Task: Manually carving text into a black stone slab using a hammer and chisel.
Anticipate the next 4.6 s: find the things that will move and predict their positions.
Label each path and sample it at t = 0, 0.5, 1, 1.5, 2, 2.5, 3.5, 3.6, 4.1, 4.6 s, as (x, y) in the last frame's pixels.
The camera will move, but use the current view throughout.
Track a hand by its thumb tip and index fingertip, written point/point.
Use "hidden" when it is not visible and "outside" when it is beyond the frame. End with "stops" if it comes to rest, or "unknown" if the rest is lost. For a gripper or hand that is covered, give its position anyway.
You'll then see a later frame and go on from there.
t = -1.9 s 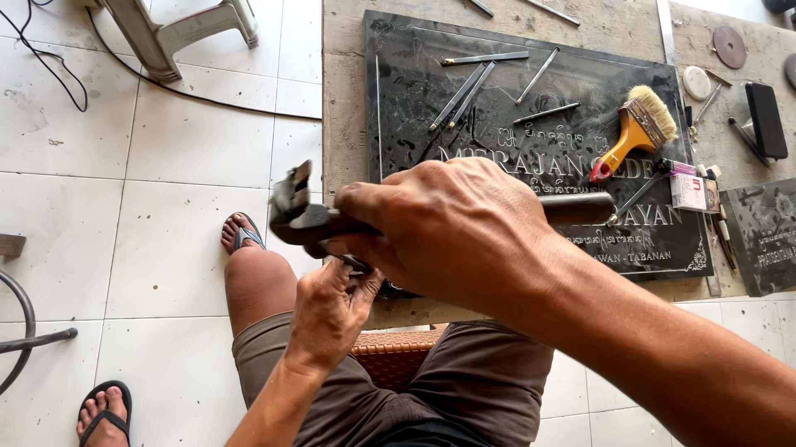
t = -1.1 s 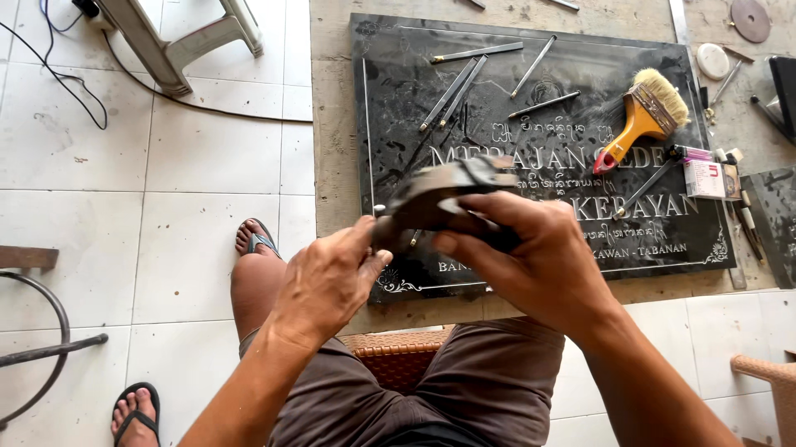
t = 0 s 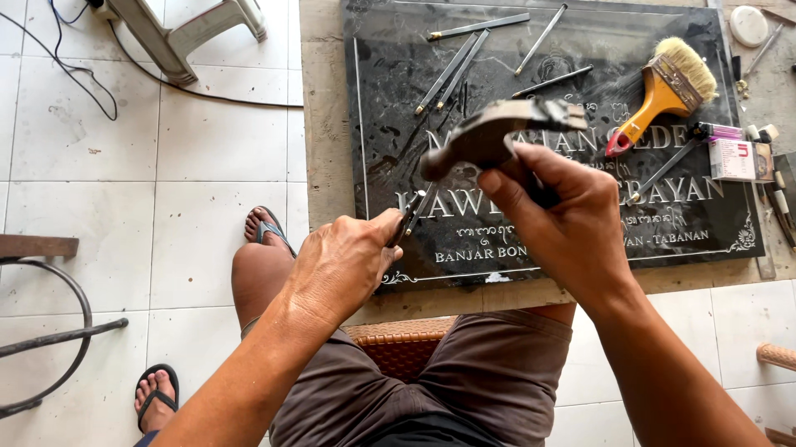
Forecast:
claw hammer with dark handle: (504, 149) (532, 190) (558, 211) (519, 179) (462, 127) (387, 142) (360, 136) (357, 175) (325, 190) (270, 269)
thin steel chisel: (405, 223) (419, 217) (448, 229) (413, 226) (396, 215) (376, 217) (356, 224) (355, 233) (342, 244) (339, 289)
left hand: (395, 257)/(381, 237) (408, 254)/(409, 234) (406, 249)/(426, 250) (395, 259)/(402, 248) (391, 255)/(381, 241) (386, 257)/(374, 249) (380, 256)/(368, 248) (378, 256)/(367, 248) (375, 263)/(359, 259) (359, 284)/(348, 276)
right hand: (480, 188)/(478, 163) (514, 215)/(513, 204) (542, 231)/(539, 232) (496, 205)/(499, 176) (444, 177)/(444, 142) (379, 175)/(382, 142) (348, 175)/(343, 142) (342, 185)/(337, 150) (302, 213)/(321, 171) (279, 278)/(299, 249)

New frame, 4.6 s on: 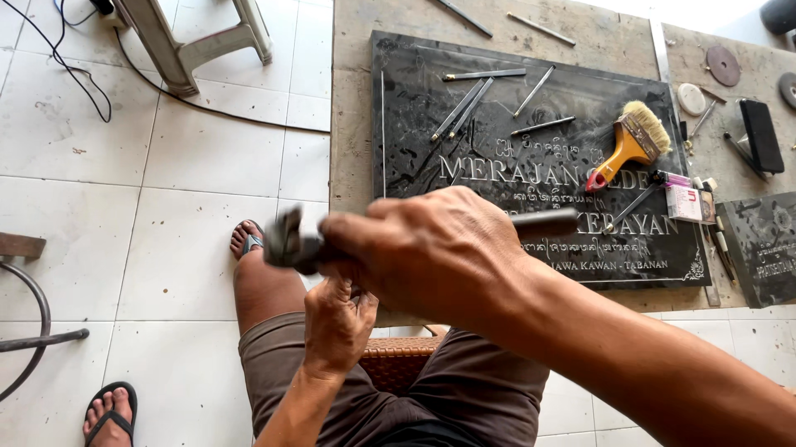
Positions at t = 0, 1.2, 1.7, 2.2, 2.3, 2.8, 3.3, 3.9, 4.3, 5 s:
claw hammer with dark handle: (326, 248) (497, 216) (468, 171) (387, 180) (372, 173) (340, 213) (413, 233) (334, 297) (337, 230) (318, 243)
thin steel chisel: (353, 289) (381, 232) (389, 232) (355, 245) (350, 246) (348, 290) (343, 284) (348, 283) (352, 282) hidden
left hand: (371, 286)/(363, 277) (401, 257)/(388, 247) (402, 254)/(387, 244) (384, 260)/(374, 256) (381, 262)/(370, 255) (357, 281)/(352, 268) (382, 276)/(366, 273) (364, 298)/(363, 304) (363, 278)/(361, 283) (360, 355)/(350, 351)
right hand: (335, 256)/(350, 234) (489, 244)/(493, 220) (465, 185)/(461, 165) (386, 185)/(416, 184) (374, 189)/(410, 189) (347, 219)/(385, 212) (417, 251)/(411, 213) (368, 284)/(353, 264) (359, 235)/(377, 224) (354, 237)/(353, 215)

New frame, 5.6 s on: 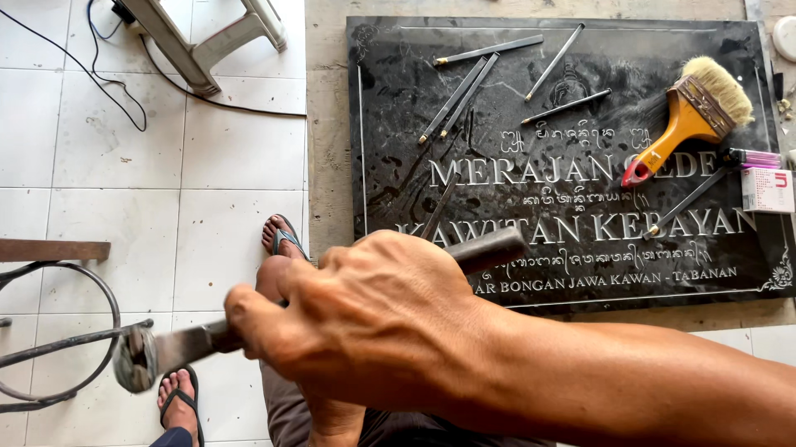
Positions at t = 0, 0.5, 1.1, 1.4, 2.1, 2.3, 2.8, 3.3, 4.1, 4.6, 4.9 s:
claw hammer with dark handle: (224, 335) (258, 280) (333, 218) (539, 252) (609, 287) (597, 285) (562, 263) (533, 201) (427, 156) (525, 237) (535, 247)
thin steel chisel: hidden hidden (303, 273) (334, 250) (410, 296) (408, 296) (411, 286) (409, 265) (390, 233) (242, 265) (380, 253)
left hand: (351, 383)/(345, 380) (339, 330)/(333, 325) (335, 282)/(334, 270) (348, 256)/(348, 227) (476, 301)/(461, 313) (473, 297)/(458, 309) (457, 277)/(441, 295) (426, 254)/(425, 276) (389, 233)/(403, 247) (285, 266)/(280, 249) (375, 286)/(374, 267)
right hand: (281, 304)/(284, 300) (317, 266)/(313, 261) (338, 247)/(345, 216) (515, 281)/(518, 256) (597, 303)/(592, 289) (587, 300)/(579, 298) (546, 281)/(539, 277) (521, 240)/(518, 245) (424, 200)/(425, 187) (512, 235)/(505, 235) (526, 242)/(514, 243)

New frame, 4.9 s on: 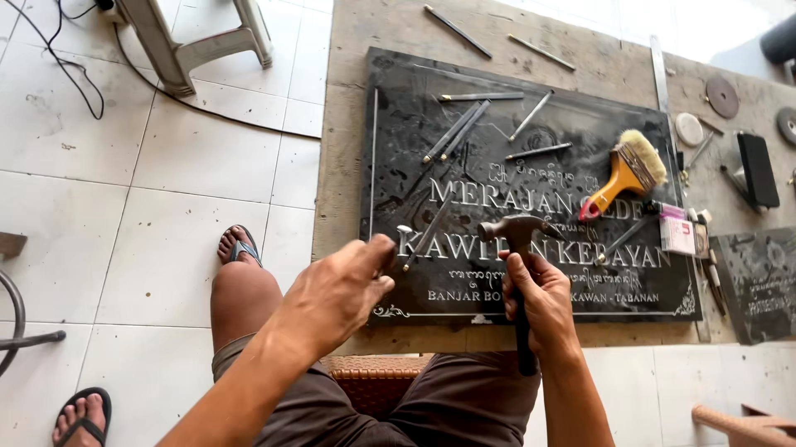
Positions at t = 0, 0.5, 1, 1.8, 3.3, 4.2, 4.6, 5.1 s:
claw hammer with dark handle: (520, 258) (555, 272) (506, 220) (440, 178) (381, 213) (322, 346) (488, 288) (450, 300)
thin steel chisel: (393, 248) (435, 278) (415, 254) (377, 249) (356, 266) (281, 249) (246, 240) (332, 291)
left hand: (386, 279)/(385, 262) (399, 295)/(415, 273) (401, 288)/(398, 275) (387, 276)/(370, 267) (382, 290)/(368, 286) (341, 314)/(337, 314) (258, 238)/(264, 230) (372, 300)/(357, 295)
right hand: (514, 253)/(500, 255) (534, 281)/(532, 277) (497, 240)/(499, 235) (432, 212)/(431, 196) (373, 224)/(386, 205) (335, 364)/(347, 317) (469, 320)/(479, 301) (447, 329)/(446, 300)

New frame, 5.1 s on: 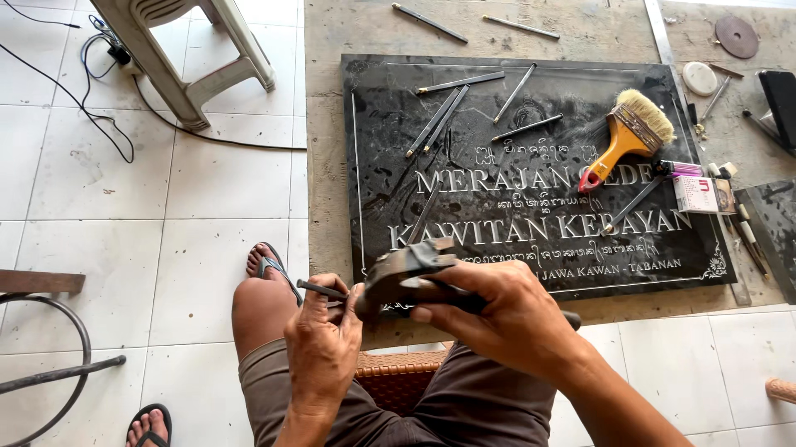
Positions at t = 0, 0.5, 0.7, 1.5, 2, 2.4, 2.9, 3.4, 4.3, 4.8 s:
claw hammer with dark handle: (420, 286) (337, 261) (321, 243) (449, 185) (499, 217) (496, 247) (398, 300) (320, 305) (402, 176) (460, 195)
thin steel chisel: (323, 291) (327, 295) (333, 284) (394, 246) (399, 242) (256, 265) (326, 307) (344, 287) (376, 251) (408, 252)
left hand: (363, 296)/(346, 292) (353, 295)/(344, 285) (356, 292)/(344, 281) (390, 281)/(373, 267) (387, 278)/(381, 271) (290, 268)/(290, 255) (359, 305)/(343, 296) (357, 310)/(342, 280) (382, 282)/(380, 274) (394, 287)/(395, 278)
right hand: (418, 314)/(419, 286) (333, 278)/(337, 254) (320, 258)/(349, 243) (449, 217)/(444, 201) (491, 247)/(486, 225) (490, 270)/(484, 255) (390, 325)/(393, 297) (311, 337)/(309, 285) (396, 222)/(396, 192) (461, 220)/(463, 202)

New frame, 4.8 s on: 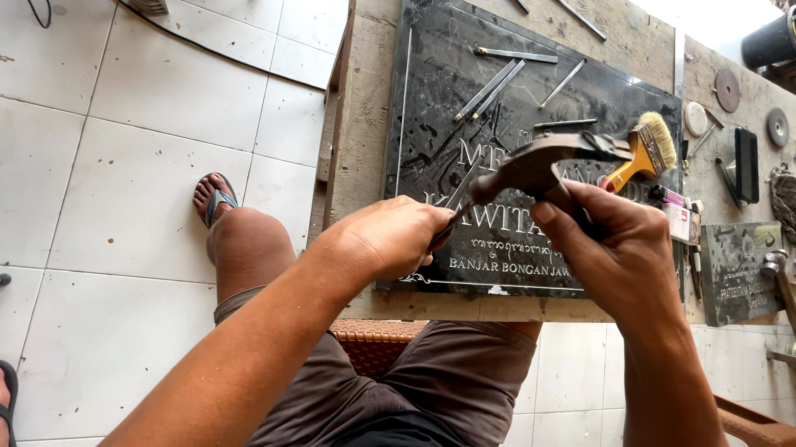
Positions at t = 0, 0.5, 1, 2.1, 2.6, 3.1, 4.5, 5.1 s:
claw hammer with dark handle: (547, 180) (582, 217) (529, 234) (544, 164) (559, 218) (574, 302) (559, 174) (561, 164)
thin steel chisel: (448, 226) (347, 208) (212, 183) (409, 216) (452, 231) (467, 274) (446, 210) (456, 208)
left hand: (424, 260)/(428, 250) (407, 231)/(418, 233) (270, 199)/(281, 185) (417, 241)/(407, 232) (430, 261)/(426, 252) (413, 266)/(436, 271) (444, 212)/(452, 228) (453, 209)/(459, 232)
right hand: (545, 207)/(543, 188) (569, 247)/(564, 230) (520, 239)/(510, 234) (533, 201)/(528, 187) (548, 239)/(550, 220) (554, 313)/(555, 312) (547, 206)/(548, 202) (545, 204)/(544, 186)

